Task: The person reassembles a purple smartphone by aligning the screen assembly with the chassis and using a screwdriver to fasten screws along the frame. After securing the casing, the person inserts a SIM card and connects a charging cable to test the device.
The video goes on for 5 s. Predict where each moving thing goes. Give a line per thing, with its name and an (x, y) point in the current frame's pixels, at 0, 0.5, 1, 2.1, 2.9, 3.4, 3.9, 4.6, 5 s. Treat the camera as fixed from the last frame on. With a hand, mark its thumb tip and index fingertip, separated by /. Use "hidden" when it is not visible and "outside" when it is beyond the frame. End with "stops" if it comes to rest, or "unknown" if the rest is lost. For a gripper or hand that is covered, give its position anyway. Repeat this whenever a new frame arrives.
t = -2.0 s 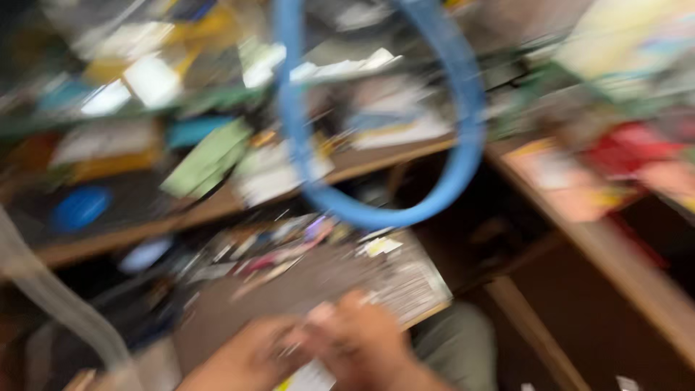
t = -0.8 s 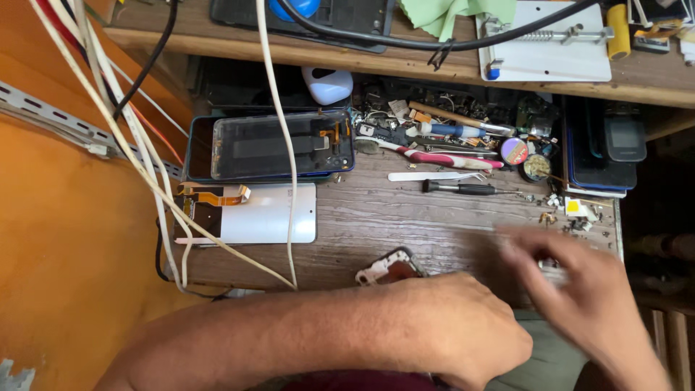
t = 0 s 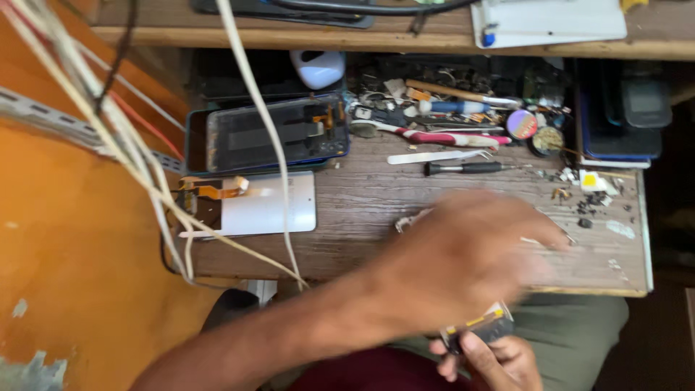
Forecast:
open phone chassis with white battery: (465, 299) (427, 262) (425, 281) stops
purple phone back cover: (276, 133) (276, 133) (284, 127) (430, 142) (436, 133) (511, 163) (508, 157) (540, 218) (543, 192)
thick white cable: (268, 119) (137, 96) (113, 109) (161, 185) stops
left hand: (533, 279)/(562, 240) (250, 166)/(238, 152) (204, 149)/(177, 120) (387, 147)/(361, 95) (443, 228)/(449, 192) (437, 229)/(459, 207) (436, 230)/(456, 205) (434, 241)/(440, 226) (429, 229)/(437, 212)
right hand: (468, 344)/(450, 342) (419, 328)/(397, 311) (490, 339)/(468, 321) (521, 213)/(512, 182) (481, 217)/(510, 187) (477, 225)/(495, 213) (470, 226)/(483, 218) (465, 237)/(468, 219) (453, 235)/(459, 230)

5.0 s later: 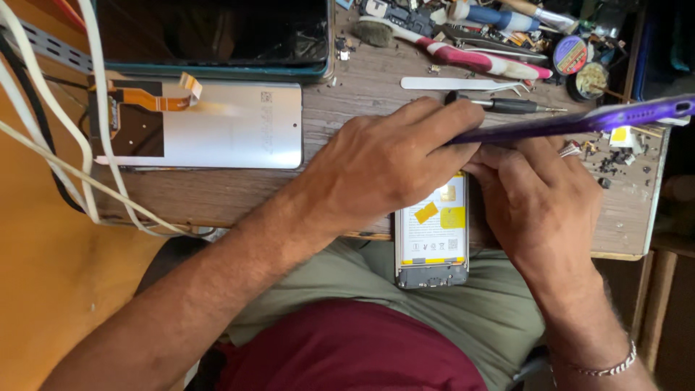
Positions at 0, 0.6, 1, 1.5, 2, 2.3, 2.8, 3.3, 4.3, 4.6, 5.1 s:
purple phone back cover: (565, 124) (554, 98) (555, 94) (551, 93) (555, 94) (566, 94) (560, 96) (567, 96) (548, 131) (538, 126) (534, 118)
left hand: (452, 156)/(465, 136) (445, 151)/(466, 129) (447, 149)/(466, 125) (446, 150)/(466, 128) (443, 153)/(462, 128) (441, 156)/(462, 130) (439, 150)/(463, 127) (438, 154)/(458, 130) (436, 146)/(444, 139) (440, 140)/(439, 136) (435, 148)/(443, 137)
right hand: (472, 165)/(483, 159) (516, 188)/(473, 168) (529, 187)/(473, 163) (525, 195)/(471, 171) (494, 199)/(459, 164) (496, 195)/(461, 162) (511, 167)/(483, 157) (477, 168)/(486, 155) (474, 170)/(467, 150) (476, 169)/(467, 150) (500, 185)/(463, 160)

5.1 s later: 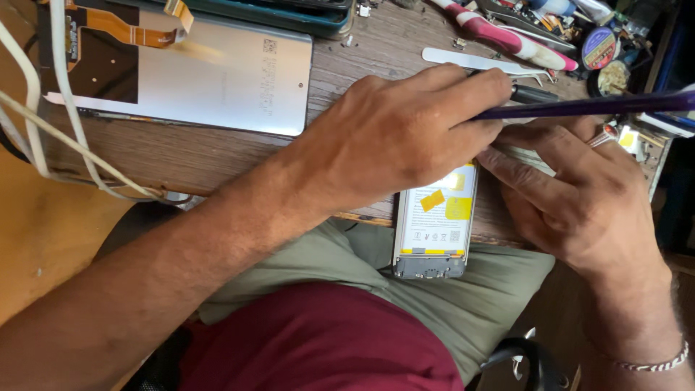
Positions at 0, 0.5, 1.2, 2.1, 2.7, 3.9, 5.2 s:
purple phone back cover: (586, 108) (595, 105) (591, 109) (592, 114) (589, 115) (577, 110) (573, 119)
left hand: (462, 134)/(475, 122) (462, 137)/(488, 117) (460, 135)/(473, 121) (462, 141)/(476, 125) (465, 135)/(477, 123) (462, 131)/(471, 119) (465, 135)/(464, 124)
right hand: (520, 180)/(486, 150) (531, 189)/(490, 153) (519, 191)/(481, 151) (520, 154)/(504, 142) (492, 156)/(495, 134) (494, 163)/(516, 139) (492, 171)/(477, 152)

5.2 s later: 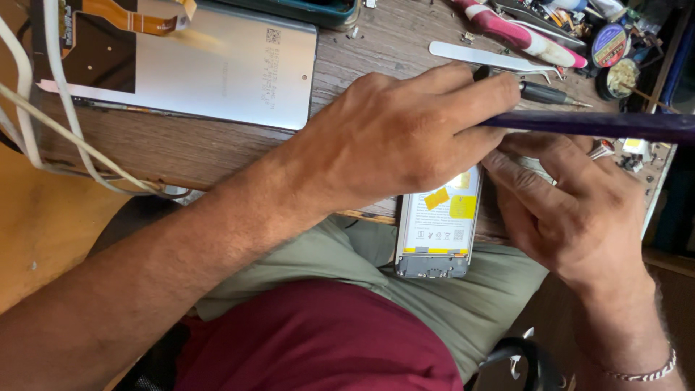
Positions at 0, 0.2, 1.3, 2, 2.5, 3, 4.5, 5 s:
purple phone back cover: (592, 124) (599, 125) (595, 123) (603, 129) (596, 106) (569, 99) (635, 64) (630, 56)
thin metal bracket strip: hidden hidden hidden hidden (611, 181) (613, 176) (482, 158) (467, 159)
left hand: (478, 137)/(477, 126) (476, 139)/(475, 129) (473, 138)/(474, 130) (470, 137)/(480, 126) (478, 143)/(507, 122) (468, 141)/(512, 116) (486, 141)/(532, 111) (483, 139)/(528, 105)
right hand: (503, 174)/(488, 155) (508, 174)/(496, 150) (543, 183)/(496, 153) (525, 202)/(487, 154) (641, 197)/(659, 182) (624, 203)/(636, 195) (516, 178)/(518, 154) (496, 182)/(499, 160)

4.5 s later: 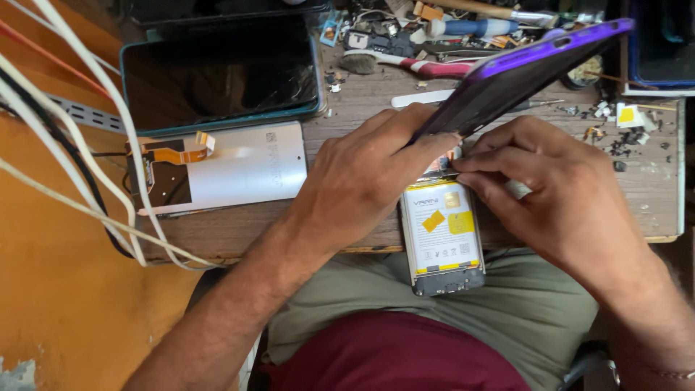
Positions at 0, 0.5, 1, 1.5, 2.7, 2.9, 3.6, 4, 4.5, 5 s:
purple phone back cover: (516, 81) (511, 76) (514, 80) (501, 82) (502, 70) (510, 72) (492, 103) (498, 101) (497, 89) (517, 80)
left hand: (426, 166)/(451, 135) (426, 164)/(448, 131) (426, 162)/(449, 132) (432, 168)/(445, 134) (428, 161)/(445, 122) (427, 160)/(442, 124) (415, 166)/(431, 133) (417, 163)/(435, 133) stops
right hand: (477, 185)/(470, 165) (461, 192)/(453, 174) (471, 195)/(461, 175) (589, 152)/(594, 139) (577, 153)/(594, 148) (497, 169)/(507, 160) (455, 178)/(456, 166) (458, 175)/(456, 165) (476, 188)/(460, 172) (495, 128)/(499, 108)

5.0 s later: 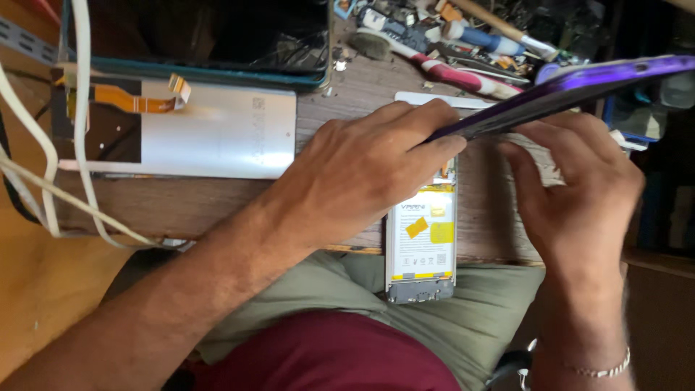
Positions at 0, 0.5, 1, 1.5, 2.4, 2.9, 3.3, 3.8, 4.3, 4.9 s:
purple phone back cover: (554, 98) (547, 108) (535, 100) (535, 96) (543, 95) (540, 93) (528, 94) (523, 89) (526, 83) (531, 75)
black precision screwdriver: hidden hidden (618, 173) (577, 173) (564, 168) (551, 165) (539, 169) (529, 172) (542, 164) (542, 164)
left hand: (425, 167)/(453, 134) (434, 173)/(456, 140) (433, 174)/(451, 140) (435, 177)/(460, 137) (437, 174)/(461, 137) (434, 177)/(458, 135) (430, 179)/(454, 137) (429, 185)/(451, 136) (429, 181)/(451, 135) (432, 168)/(456, 124)
right hand: (506, 144)/(518, 124) (542, 123)/(520, 114) (609, 180)/(678, 156) (552, 174)/(676, 166) (537, 173)/(639, 168) (515, 174)/(623, 156) (502, 180)/(602, 158) (506, 175)/(590, 147) (519, 177)/(601, 155) (537, 188)/(608, 168)

